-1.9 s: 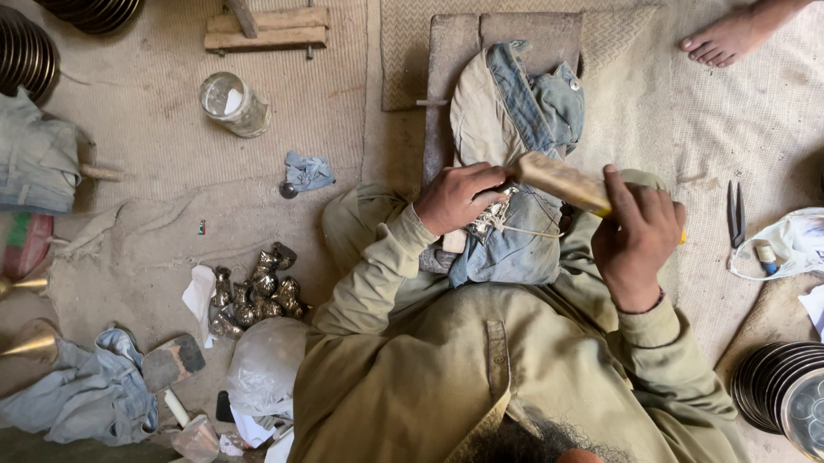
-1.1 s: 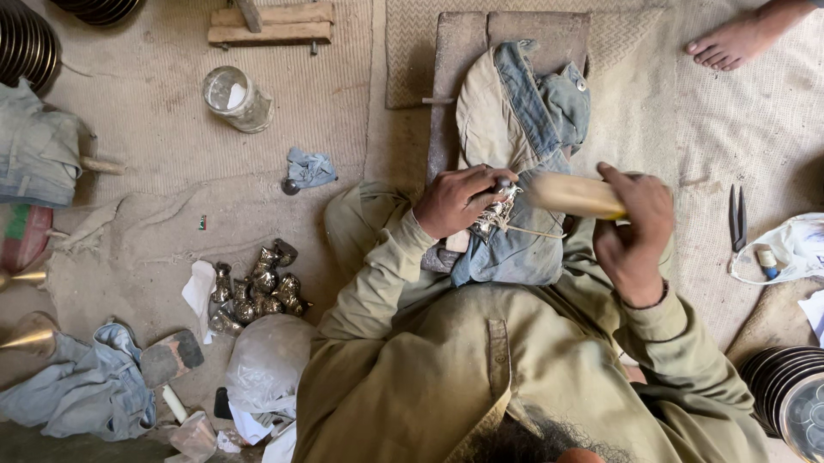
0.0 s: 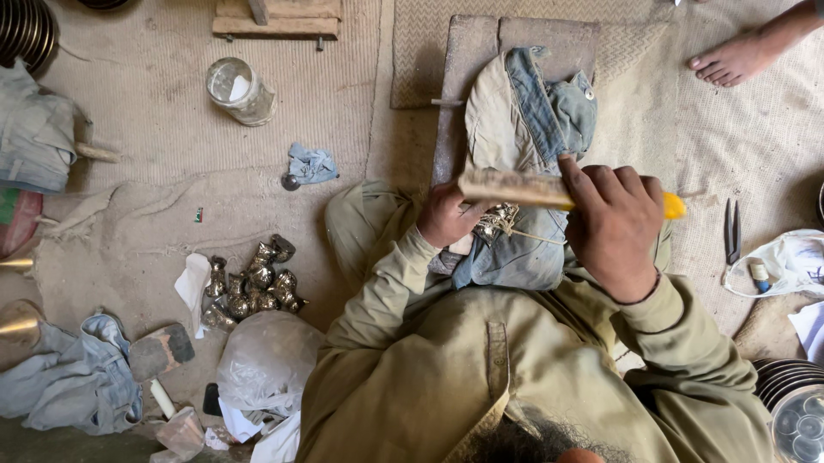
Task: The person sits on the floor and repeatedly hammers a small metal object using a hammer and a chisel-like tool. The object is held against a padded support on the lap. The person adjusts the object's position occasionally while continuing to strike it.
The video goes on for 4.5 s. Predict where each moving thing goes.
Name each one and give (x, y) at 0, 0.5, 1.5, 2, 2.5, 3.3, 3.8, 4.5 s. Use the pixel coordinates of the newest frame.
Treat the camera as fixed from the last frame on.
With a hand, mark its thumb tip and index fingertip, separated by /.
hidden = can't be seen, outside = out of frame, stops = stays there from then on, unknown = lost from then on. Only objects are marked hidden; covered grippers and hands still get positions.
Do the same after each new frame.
wooden mallet stick with yellow handle: (566, 194) (561, 184) (634, 184) (639, 182) (616, 189) (648, 180) (612, 186) (610, 186)
dark metal chisel: (488, 194) (479, 196) (549, 170) (552, 171) (552, 168) (549, 167) (547, 162) (546, 160)
left hand: (497, 202)/(496, 183) (498, 206)/(488, 195) (536, 195)/(561, 153) (541, 190)/(566, 151) (535, 192)/(560, 154) (529, 191)/(554, 153) (529, 188)/(552, 150) (530, 187)/(552, 165)
right hand: (583, 201)/(564, 156) (582, 191)/(553, 144) (599, 203)/(612, 195) (609, 205)/(620, 191) (605, 209)/(613, 199) (608, 207)/(618, 197) (606, 206)/(622, 191) (603, 211)/(615, 197)

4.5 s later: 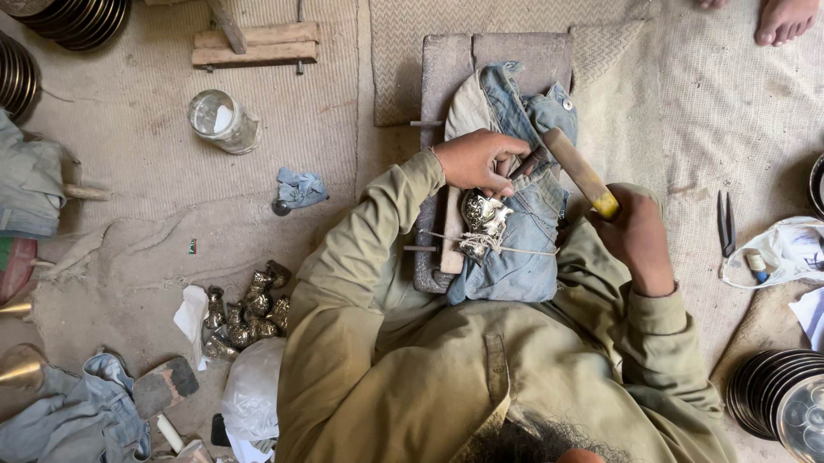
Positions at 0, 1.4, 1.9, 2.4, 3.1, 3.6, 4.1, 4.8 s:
wooden mallet stick with yellow handle: (591, 185) (597, 169) (589, 173) (600, 155) (589, 164) (611, 149) (583, 167) (596, 146)
dark metal chisel: (525, 166) (515, 161) (514, 160) (512, 160) (509, 162) (505, 164) (500, 162) (495, 162)
left hand: (511, 194)/(531, 170) (506, 189)/(523, 172) (504, 188)/(519, 172) (503, 185)/(522, 171) (502, 190)/(515, 176) (497, 189)/(511, 179) (494, 190)/(506, 177) (490, 190)/(497, 182)
right hand: (586, 211)/(597, 195) (576, 195)/(587, 174) (587, 201)/(598, 186) (590, 185)/(606, 163) (598, 188)/(604, 171) (589, 180)/(603, 169) (594, 185)/(598, 166) (594, 173)/(602, 158)

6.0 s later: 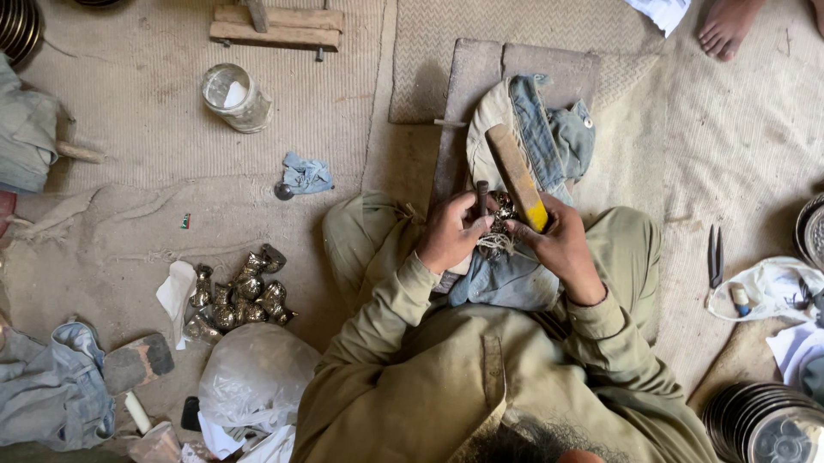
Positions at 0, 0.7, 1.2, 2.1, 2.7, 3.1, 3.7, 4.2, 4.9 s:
wooden mallet stick with yellow handle: (520, 184) (574, 174) (602, 157) (593, 146) (592, 143) (588, 147) (589, 145) (591, 136) (590, 143)
dark metal chisel: (483, 203) (496, 165) (516, 161) (512, 158) (509, 159) (509, 159) (506, 162) stops
left hand: (492, 219)/(493, 208) (510, 187)/(505, 163) (522, 181)/(531, 146) (514, 182)/(522, 155) (512, 183)/(520, 157) (509, 183)/(517, 160) (508, 185)/(515, 163) (509, 189)/(515, 163) (503, 189)/(508, 169)
right hand: (506, 224)/(511, 198) (561, 224)/(577, 185) (613, 187)/(619, 135) (618, 157)/(591, 127) (616, 155)/(599, 123) (612, 159)/(585, 130) (614, 159)/(586, 132) (621, 151)/(603, 121) (606, 149)/(586, 135)

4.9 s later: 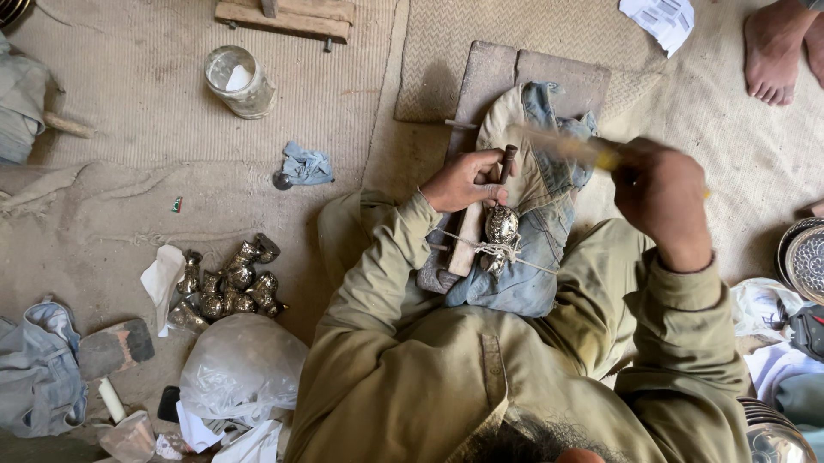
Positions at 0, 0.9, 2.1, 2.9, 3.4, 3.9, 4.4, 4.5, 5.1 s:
wooden mallet stick with yellow handle: (599, 157) (488, 199) (553, 190) (498, 211) (526, 185) (588, 201) (630, 192) (625, 198) (632, 188)
dark metal chisel: (505, 170) (440, 152) (492, 261) (490, 247) (492, 248) (532, 192) (546, 189) (544, 189) (540, 185)
small engraved brass vessel: (500, 234) (498, 243) (512, 231) (502, 233) (505, 218) (514, 235) stops
left hand: (507, 196)/(512, 177) (462, 166)/(453, 156) (492, 271)/(499, 257) (482, 261)/(499, 255) (483, 250)/(496, 245) (538, 210)/(534, 194) (550, 209)/(548, 175) (548, 209)/(546, 178) (545, 207)/(541, 173)
right hand: (613, 164)/(596, 149) (484, 227)/(498, 202) (522, 225)/(532, 205) (501, 235)/(522, 203) (518, 206)/(543, 192) (579, 242)/(591, 203) (641, 220)/(639, 180) (655, 218)/(645, 177) (657, 204)/(649, 167)

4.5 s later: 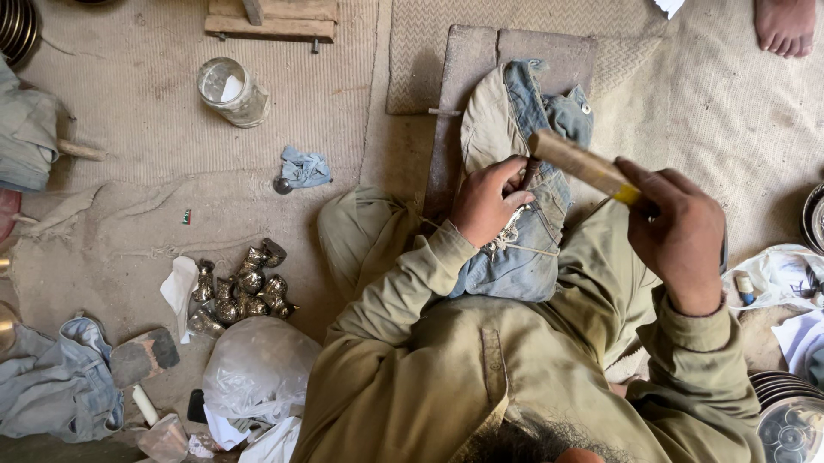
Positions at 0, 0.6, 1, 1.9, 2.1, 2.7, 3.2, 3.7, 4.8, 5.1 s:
wooden mallet stick with yellow handle: (608, 180) (614, 169) (612, 177) (621, 171) (617, 172) (621, 185) (632, 155) (609, 179) (624, 161) (609, 188)
left hand: (535, 197)/(530, 165) (531, 194)/(525, 160) (531, 198)/(526, 158) (528, 198)/(525, 161) (528, 200)/(521, 173) (527, 201)/(524, 174) (526, 201)/(526, 161) (523, 203)/(523, 166) (520, 209)/(529, 177) (518, 208)/(523, 180)

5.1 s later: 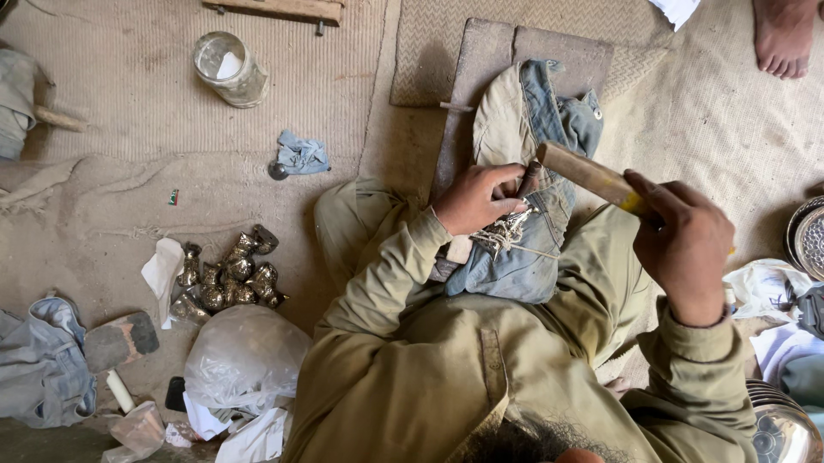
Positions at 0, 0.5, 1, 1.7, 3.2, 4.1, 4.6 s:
wooden mallet stick with yellow handle: (621, 194) (627, 176) (611, 196) (608, 195) (606, 189) (600, 191) (586, 207)
dark metal chisel: (527, 183) (522, 186) (518, 188) (514, 189) (510, 198) (506, 196) (503, 195)
left hand: (524, 209)/(531, 181) (523, 211)/(532, 181) (522, 212)/(527, 191) (517, 212)/(525, 191) (515, 215)/(526, 191) (511, 214)/(515, 197) (512, 213)/(512, 198)
right hand: (651, 199)/(638, 177) (646, 204)/(642, 162) (644, 204)/(625, 166) (640, 213)/(621, 171) (629, 212)/(620, 167) (630, 213)/(607, 177) (615, 226)/(603, 190)

